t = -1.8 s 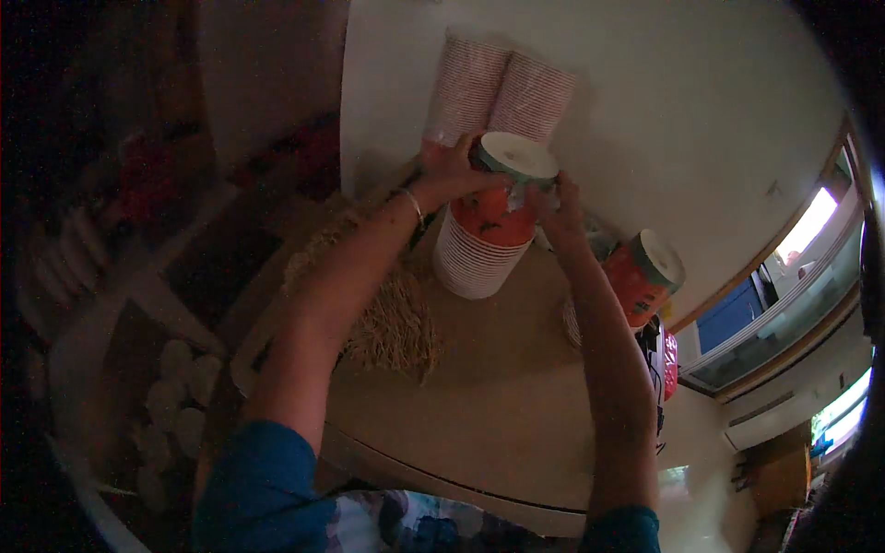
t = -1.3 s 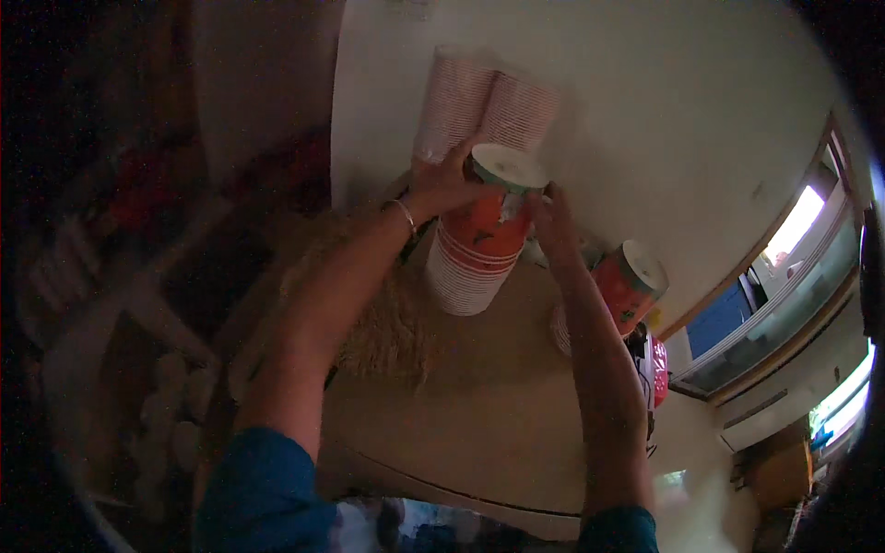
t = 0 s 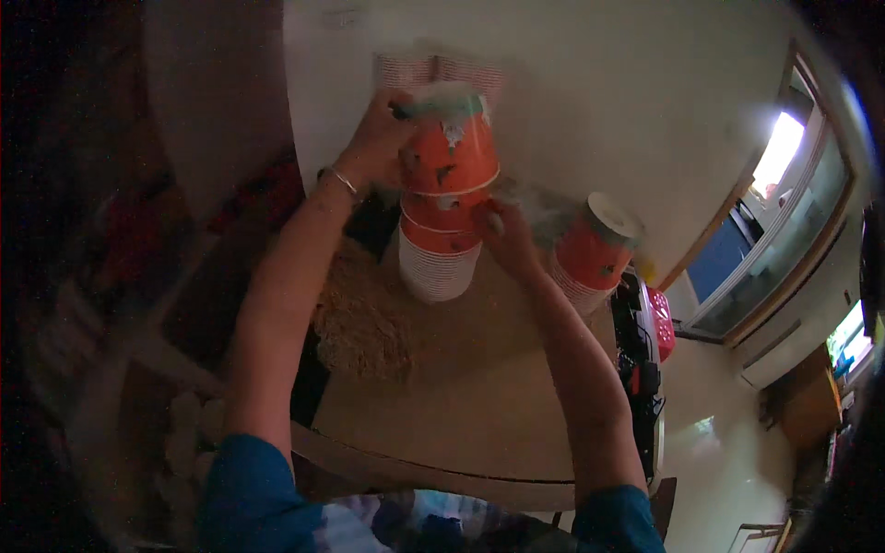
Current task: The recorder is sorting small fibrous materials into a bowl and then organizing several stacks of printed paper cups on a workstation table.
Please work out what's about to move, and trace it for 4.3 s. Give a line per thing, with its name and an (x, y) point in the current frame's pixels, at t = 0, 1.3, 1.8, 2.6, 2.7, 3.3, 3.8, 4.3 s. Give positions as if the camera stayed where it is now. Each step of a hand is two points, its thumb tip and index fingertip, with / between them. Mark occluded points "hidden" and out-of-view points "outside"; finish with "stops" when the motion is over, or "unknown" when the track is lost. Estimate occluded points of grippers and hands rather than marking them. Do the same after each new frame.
orange printed paper tub: (448, 141) (497, 372) (510, 400) (519, 424) (520, 424) (514, 413) stops
left hand: (438, 117)/(415, 102) (417, 327)/(455, 344) (452, 397)/(469, 399) (452, 423)/(450, 424) (433, 420)/(431, 421) (381, 387)/(383, 372) (377, 384)/(382, 378) (406, 426)/(405, 422)
right hand: (482, 217)/(486, 201) (548, 371)/(551, 354) (552, 405)/(557, 392) (588, 402)/(574, 401) (587, 406)/(576, 404) (574, 407)/(574, 392) (593, 423)/(598, 408) (457, 501)/(451, 483)

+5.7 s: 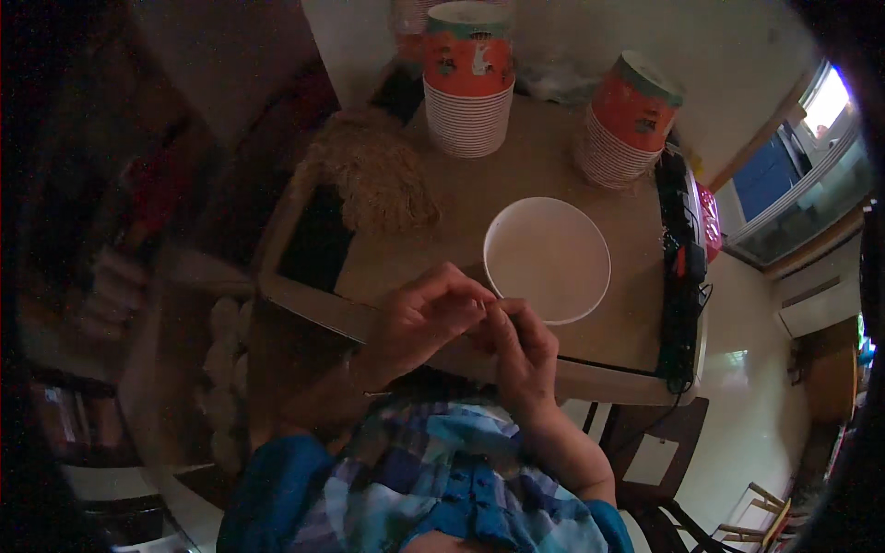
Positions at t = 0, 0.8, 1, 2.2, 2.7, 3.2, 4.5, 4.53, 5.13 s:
strand of jute twine: (494, 306) (540, 286) (539, 279) (516, 273) (516, 280) (514, 280) (507, 281) (505, 282) (530, 292)
left hand: (471, 303)/(482, 302) (463, 242)/(466, 242) (468, 222)/(476, 213) (476, 236)/(491, 222) (478, 233)/(492, 223) (481, 232)/(493, 224) (501, 237)/(490, 242) (499, 239)/(490, 243) (491, 252)/(489, 250)
right hand: (493, 318)/(484, 317) (548, 295)/(548, 293) (532, 252)/(535, 251) (509, 239)/(506, 243) (505, 240)/(504, 241) (500, 238)/(501, 239) (505, 244)/(501, 250) (504, 244)/(500, 251) (512, 253)/(512, 258)

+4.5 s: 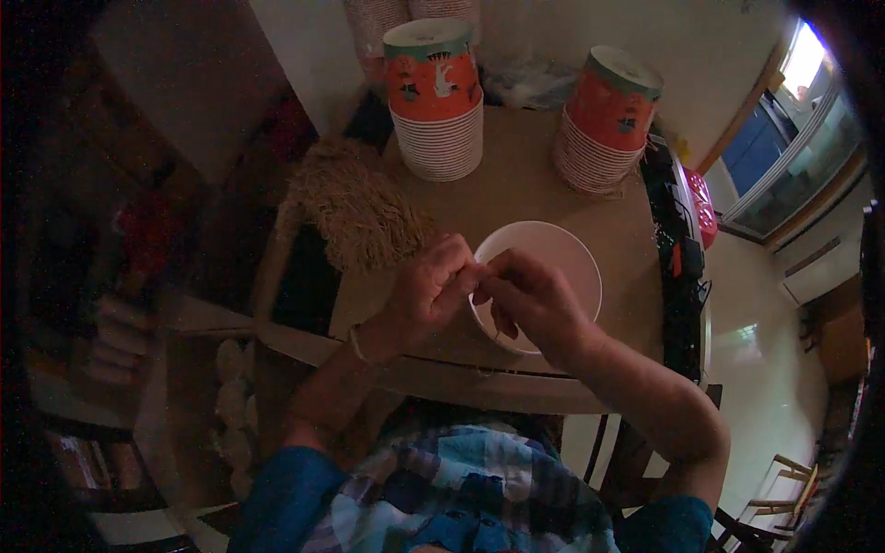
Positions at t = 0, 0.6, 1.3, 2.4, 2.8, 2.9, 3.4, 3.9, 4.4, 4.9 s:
strand of jute twine: (494, 317) (521, 322) (529, 328) (510, 314) stops
left hand: (482, 274)/(474, 278) (476, 286)/(474, 284) (474, 283)/(467, 275) (463, 263)/(474, 254) stops

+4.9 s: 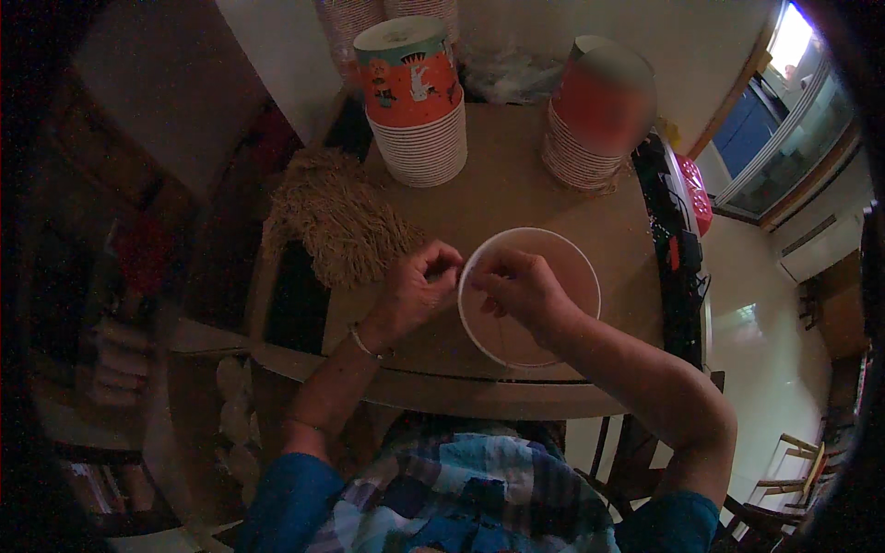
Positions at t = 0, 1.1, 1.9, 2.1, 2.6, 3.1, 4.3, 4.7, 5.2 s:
strand of jute twine: (502, 322) (500, 323) (513, 332) (517, 338) (520, 345) (525, 346) (537, 343) stops
left hand: (456, 273)/(459, 266) (456, 269)/(459, 265) (444, 254)/(453, 243) (474, 276)/(472, 265) (474, 293)/(471, 296) (470, 305)/(474, 304) (467, 271)/(460, 279) (490, 294)/(488, 304) (486, 293)/(485, 303)
right hand: (475, 279)/(475, 280) (476, 272)/(475, 279) (499, 282)/(493, 285) (496, 292)/(492, 291) (491, 301)/(489, 306) (489, 311)/(495, 309) (518, 306)/(521, 309) (510, 306)/(513, 311) (511, 307)/(511, 310)

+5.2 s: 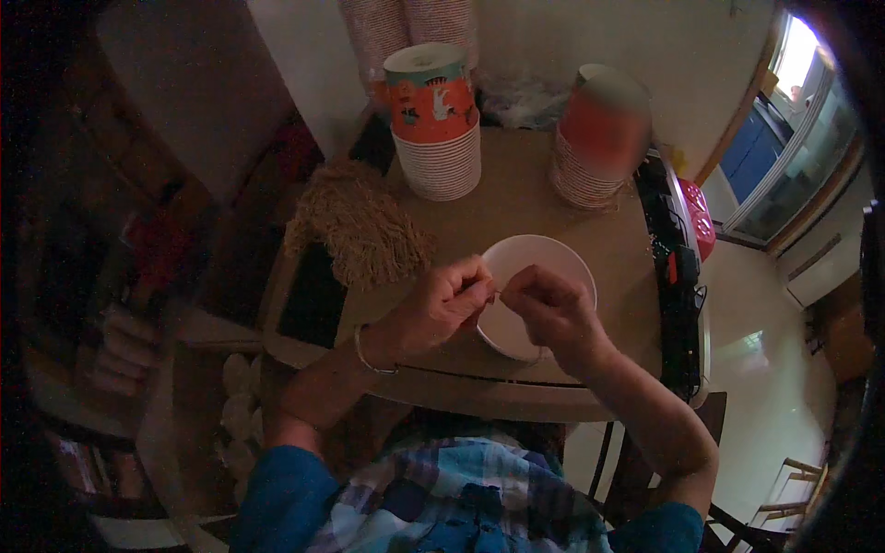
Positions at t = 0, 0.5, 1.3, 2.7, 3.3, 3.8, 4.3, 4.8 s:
strand of jute twine: (532, 336) (509, 294) (508, 289) (534, 320) (537, 334) stops
left hand: (489, 287)/(488, 297) (492, 286)/(492, 292) (487, 284)/(487, 288) (469, 260)/(473, 258) (466, 268)/(476, 262) (469, 275)/(478, 265) stops
right hand: (511, 299)/(511, 303) (507, 293)/(511, 291) (508, 291)/(509, 290) (505, 292)/(505, 284) (502, 287)/(506, 282) (498, 286)/(499, 279) stops

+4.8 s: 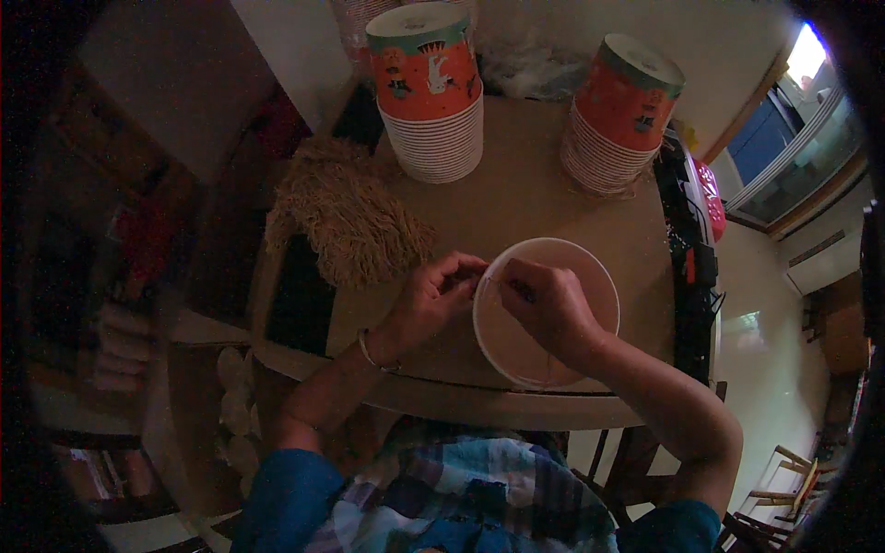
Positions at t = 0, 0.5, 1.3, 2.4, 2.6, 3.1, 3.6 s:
strand of jute twine: (548, 353) (546, 352) (546, 350) (478, 268) (480, 264) (478, 285) (490, 286)
left hand: (475, 284)/(485, 268) (479, 285)/(483, 274) (482, 280)/(486, 270) (446, 252)/(453, 253) (439, 246)/(445, 249) (459, 274)/(462, 275) (477, 298)/(473, 292)
right hand: (505, 290)/(506, 285) (503, 287)/(502, 283) (501, 287)/(500, 281) (512, 289)/(498, 293) (517, 288)/(502, 293) (520, 281)/(506, 293) (525, 274)/(506, 273)

